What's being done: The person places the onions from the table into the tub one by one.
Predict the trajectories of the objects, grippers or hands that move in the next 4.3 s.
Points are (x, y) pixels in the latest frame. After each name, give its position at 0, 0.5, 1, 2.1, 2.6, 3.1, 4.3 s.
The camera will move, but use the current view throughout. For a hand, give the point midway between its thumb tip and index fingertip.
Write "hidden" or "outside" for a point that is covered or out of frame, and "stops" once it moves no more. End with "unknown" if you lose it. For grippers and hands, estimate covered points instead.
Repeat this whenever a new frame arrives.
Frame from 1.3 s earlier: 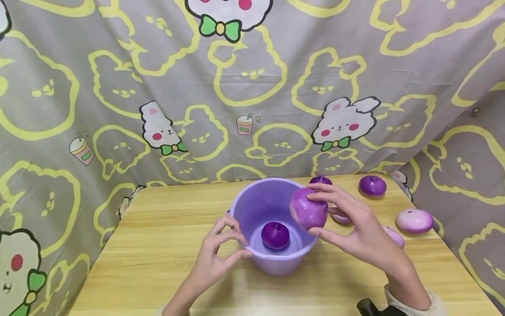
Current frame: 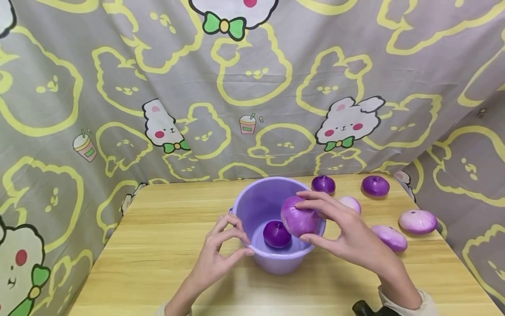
light purple onion: (299, 216) (295, 219) (293, 221) (281, 248) stops
right hand: (300, 224) (295, 226) (294, 230) (296, 235) (304, 229) (328, 217) (362, 221)

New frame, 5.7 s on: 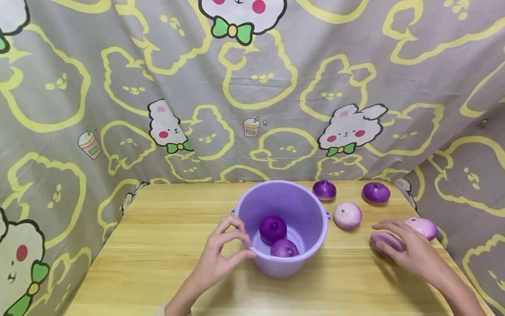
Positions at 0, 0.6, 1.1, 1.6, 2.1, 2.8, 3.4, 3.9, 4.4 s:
purple and white onion: (387, 244) (388, 245) (387, 244) (389, 242) (392, 242) (392, 240) (391, 226) (385, 214) (376, 202)
right hand: (378, 239) (379, 247) (378, 245) (379, 245) (383, 245) (384, 243) (381, 228) (375, 218) (367, 207)

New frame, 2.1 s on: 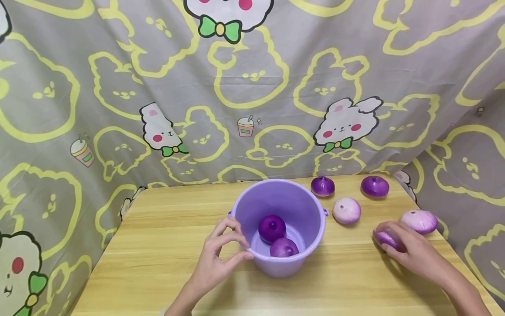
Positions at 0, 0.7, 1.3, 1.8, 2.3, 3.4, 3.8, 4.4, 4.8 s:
purple and white onion: (389, 238) (389, 236) (387, 223) (379, 211) (369, 199) (357, 186) (353, 187) stops
right hand: (382, 241) (383, 238) (379, 224) (372, 214) (363, 204) (352, 191) stops

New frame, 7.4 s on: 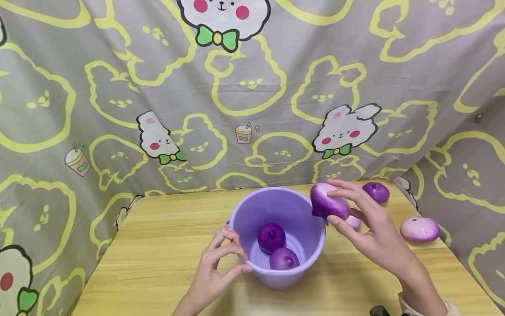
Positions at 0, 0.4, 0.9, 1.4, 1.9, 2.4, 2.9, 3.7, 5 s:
purple and white onion: (330, 203) (321, 206) (316, 209) (297, 237) (295, 251) stops
right hand: (331, 210) (323, 212) (317, 216) (311, 221) (309, 223) (334, 210) (343, 202) (342, 200) (340, 209)

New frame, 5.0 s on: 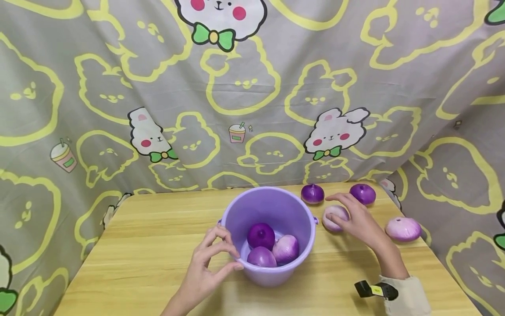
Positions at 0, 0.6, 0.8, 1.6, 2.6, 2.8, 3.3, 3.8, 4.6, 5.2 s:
pale white onion: (335, 219) (335, 219) (336, 219) (335, 219) (335, 219) (336, 219) (337, 217) (341, 213) (345, 205) (346, 201)
right hand: (330, 209) (329, 213) (330, 214) (329, 219) (329, 221) (330, 220) (332, 217) (336, 212) (337, 204) (338, 202)

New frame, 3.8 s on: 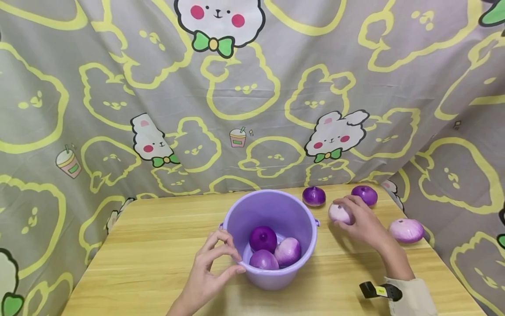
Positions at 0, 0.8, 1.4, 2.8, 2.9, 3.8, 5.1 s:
pale white onion: (341, 214) (343, 206) (344, 202) (341, 198) (341, 198) (332, 200) (317, 208)
right hand: (337, 214) (338, 206) (339, 204) (337, 203) (337, 203) (327, 207) (312, 215)

